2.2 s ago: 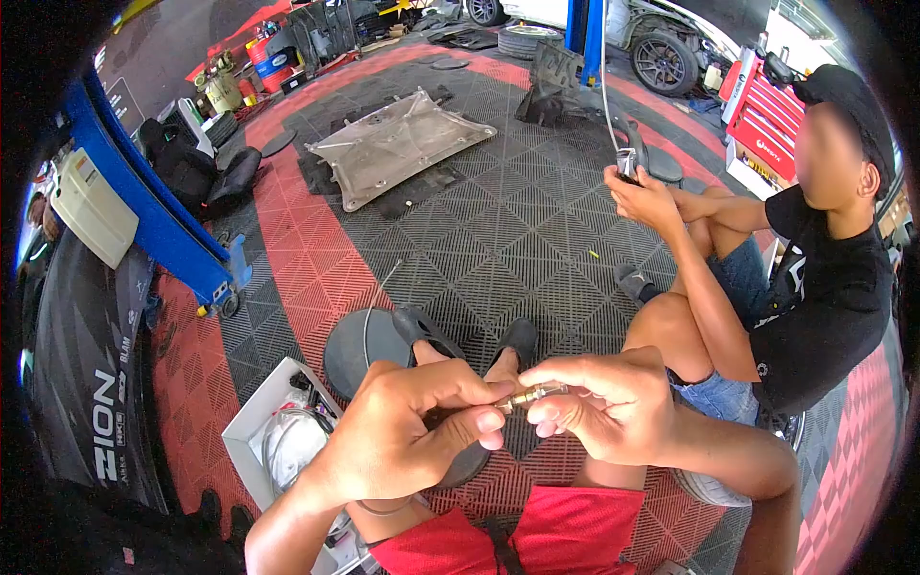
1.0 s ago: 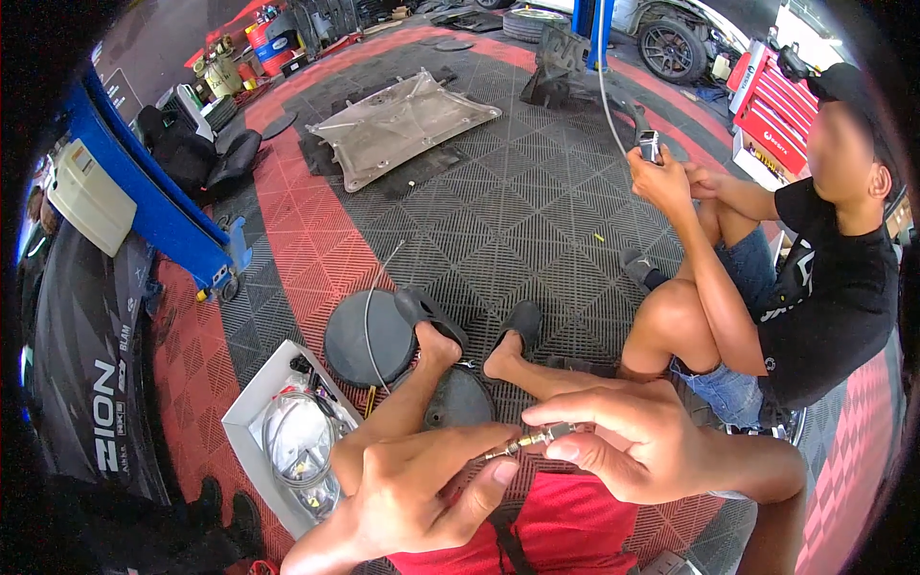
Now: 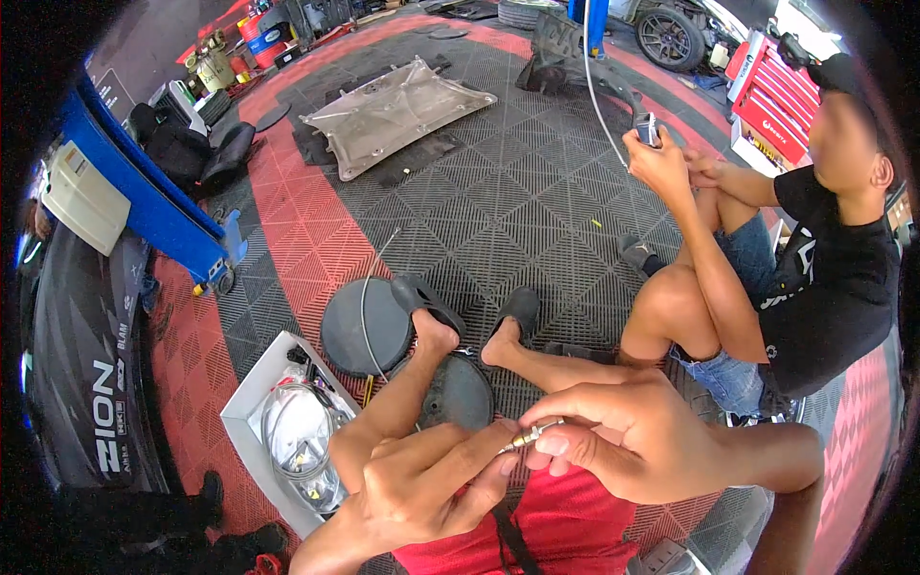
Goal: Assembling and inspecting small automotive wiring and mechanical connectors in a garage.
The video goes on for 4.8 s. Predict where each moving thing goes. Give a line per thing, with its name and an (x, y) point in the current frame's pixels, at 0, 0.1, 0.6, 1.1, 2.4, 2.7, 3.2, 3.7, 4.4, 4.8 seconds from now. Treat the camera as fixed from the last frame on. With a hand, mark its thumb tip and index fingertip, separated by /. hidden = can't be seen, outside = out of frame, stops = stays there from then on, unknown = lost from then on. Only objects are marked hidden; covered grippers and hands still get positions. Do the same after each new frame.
small metal fitting with brass tip: (535, 431) (529, 435) (532, 444) (540, 445) (516, 436) (521, 432) (528, 429) (523, 436) (509, 427) (500, 401)
left hand: (509, 452)/(511, 422) (508, 452)/(509, 422) (514, 459)/(512, 427) (511, 464)/(521, 429) (487, 456)/(501, 420) (491, 450)/(503, 416) (498, 448)/(502, 418) (497, 457)/(505, 427) (489, 443)/(490, 415) (473, 424)/(480, 402)
right hand: (546, 441)/(532, 421) (546, 433)/(529, 430) (543, 422)/(540, 455) (539, 418)/(543, 456) (530, 428)/(522, 429) (532, 435)/(523, 432) (536, 442)/(525, 413) (540, 452)/(514, 418) (529, 436)/(505, 410) (511, 410)/(486, 382)

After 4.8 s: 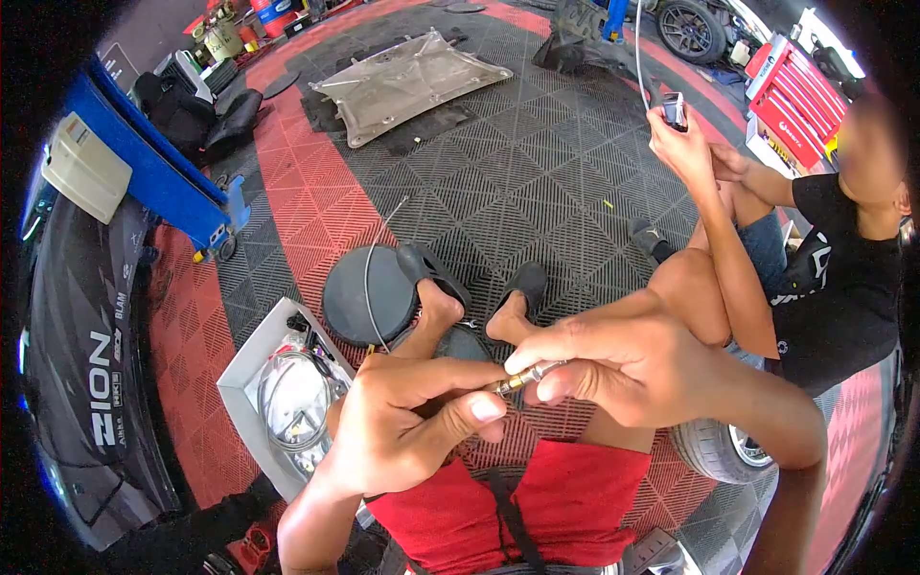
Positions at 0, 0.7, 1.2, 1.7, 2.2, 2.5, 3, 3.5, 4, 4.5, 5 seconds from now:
small metal fitting with brass tip: (529, 377) (513, 370) (523, 375) (527, 383) (515, 436) (513, 436) (522, 416) (515, 411) (523, 386) (524, 382) (512, 385)
left hand: (496, 401)/(503, 377) (480, 399)/(491, 379) (469, 408)/(493, 382) (466, 418)/(492, 389) (455, 473)/(476, 439) (461, 465)/(483, 435) (472, 450)/(484, 419) (501, 432)/(497, 407) (505, 416)/(500, 388) (512, 414)/(506, 380) (495, 418)/(492, 383)
right hand: (540, 387)/(515, 354) (525, 384)/(499, 345) (531, 390)/(503, 358) (534, 408)/(505, 369) (532, 453)/(503, 424) (530, 449)/(505, 417) (526, 446)/(506, 399) (544, 416)/(518, 392) (533, 396)/(524, 374) (537, 394)/(540, 379) (529, 393)/(519, 370)

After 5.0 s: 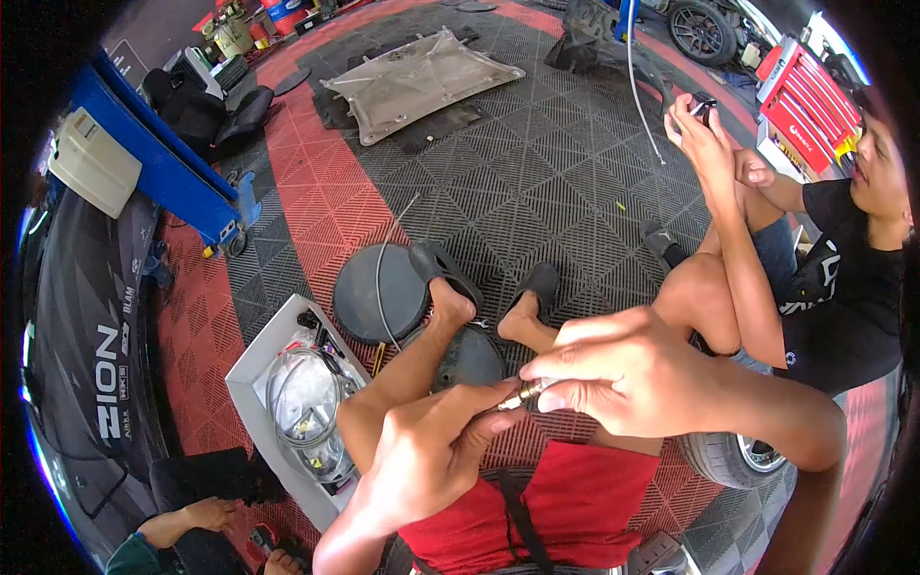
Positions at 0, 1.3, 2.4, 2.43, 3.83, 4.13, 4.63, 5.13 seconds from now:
braided steel hose: (394, 345) (432, 381) stops
small metal fitting with brass tip: (532, 390) (582, 451) (578, 466) (577, 466) (574, 459) (574, 453) (581, 450) (583, 461)
left hand: (513, 422)/(511, 387) (549, 474)/(553, 440) (544, 482)/(556, 451) (543, 482)/(556, 451) (544, 480)/(561, 440) (553, 471)/(565, 439) (556, 468)/(557, 438) (565, 474)/(561, 448)
right hand: (549, 398)/(539, 375) (595, 465)/(596, 448) (588, 475)/(584, 460) (589, 475)/(584, 459) (573, 458)/(583, 468) (573, 444)/(585, 460) (595, 465)/(579, 438) (584, 458)/(589, 484)

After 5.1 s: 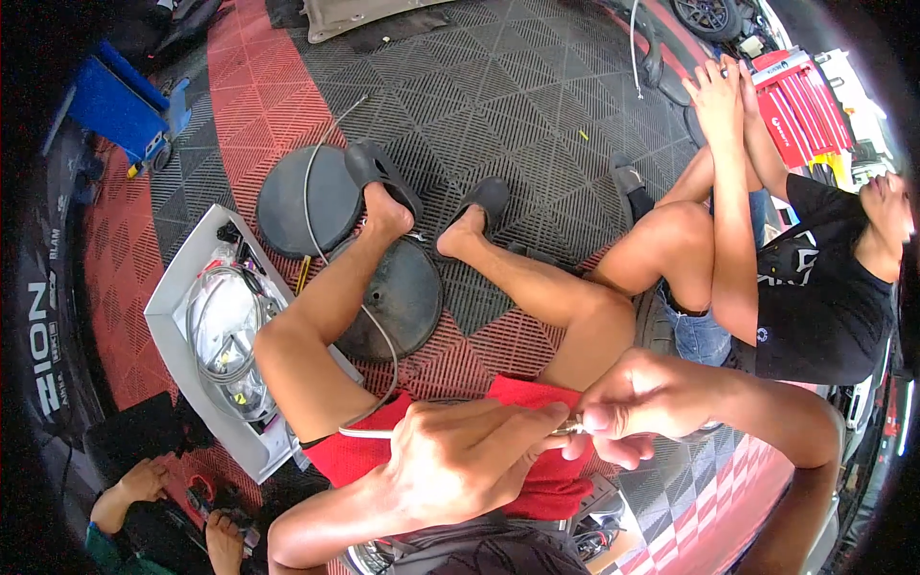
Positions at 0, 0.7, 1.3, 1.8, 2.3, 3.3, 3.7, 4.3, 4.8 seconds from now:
small metal fitting with brass tip: (574, 425) (574, 411) (577, 430) (583, 424) (578, 443) (559, 438) (560, 440) (555, 435) (550, 449)
left hand: (549, 441)/(550, 411) (547, 429)/(545, 398) (529, 439)/(551, 410) (544, 441)/(544, 410) (542, 449)/(557, 424) (534, 449)/(533, 420) (524, 444)/(529, 430) (530, 448)/(518, 424) (499, 455)/(536, 422)
right hand: (579, 425)/(576, 453) (588, 417)/(581, 389) (577, 402)/(584, 460) (585, 443)/(570, 405) (580, 457)/(586, 429) (563, 463)/(566, 416) (560, 457)/(576, 442) (564, 441)/(559, 412) (562, 459)/(571, 463)

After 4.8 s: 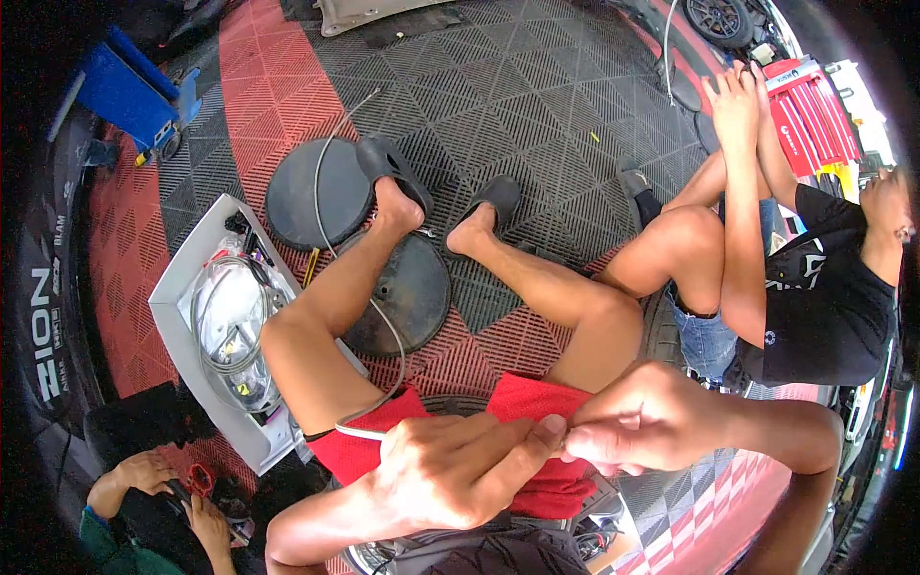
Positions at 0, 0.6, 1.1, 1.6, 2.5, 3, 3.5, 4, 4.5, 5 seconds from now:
braided steel hose: (382, 315) (393, 314) (315, 399) (387, 409) (435, 332) (416, 321) (299, 378) (245, 388) (252, 383) (252, 377)
small metal fitting with brass tip: (565, 444) (585, 422) hidden hidden (570, 403) (557, 387) (308, 301) (225, 307) (189, 351) (187, 351)
left hand: (513, 449)/(554, 416) (549, 442)/(550, 414) (567, 420)/(563, 378) (547, 398)/(565, 368) (545, 431)/(544, 394) (519, 419)/(510, 391) (229, 318)/(215, 292) (179, 338)/(177, 328) (200, 354)/(188, 348) (206, 344)/(192, 339)
right hand: (578, 454)/(585, 459) (583, 447)/(579, 421) (607, 376)/(589, 354) (618, 380)/(603, 365) (593, 398)/(560, 390) (579, 370)/(536, 375) (326, 312)/(284, 281) (225, 302)/(214, 299) (196, 364)/(184, 342) (195, 359)/(181, 341)

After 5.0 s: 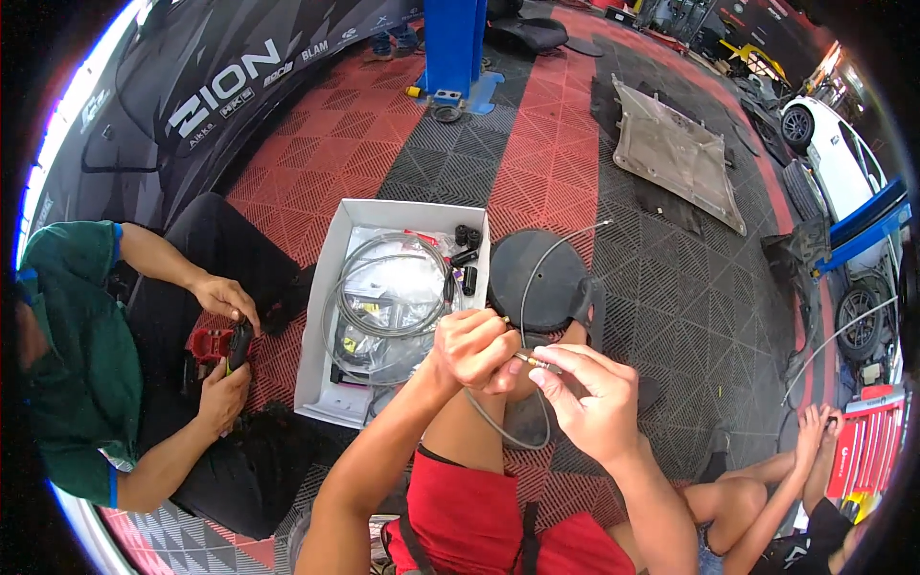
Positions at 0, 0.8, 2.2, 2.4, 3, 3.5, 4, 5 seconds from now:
braided steel hose: (545, 414) (553, 420) (535, 418) (532, 446) (527, 459) (539, 460) (586, 452) (598, 360)
small metal fitting with brass tip: (540, 362) (556, 373) (545, 363) (586, 372) (587, 381) (591, 393) (599, 407) (586, 424)
left hand: (515, 355)/(508, 340) (531, 361)/(524, 348) (522, 360)/(518, 344) (559, 378)/(555, 355) (562, 395)/(556, 381) (551, 400)/(547, 387) (547, 405)/(548, 387) (557, 420)/(561, 404)
right hand: (541, 372)/(544, 351) (557, 379)/(559, 359) (545, 364)/(548, 352) (583, 372)/(586, 357) (587, 387)/(590, 367) (591, 396)/(594, 381) (606, 415)/(598, 394) (592, 429)/(586, 411)

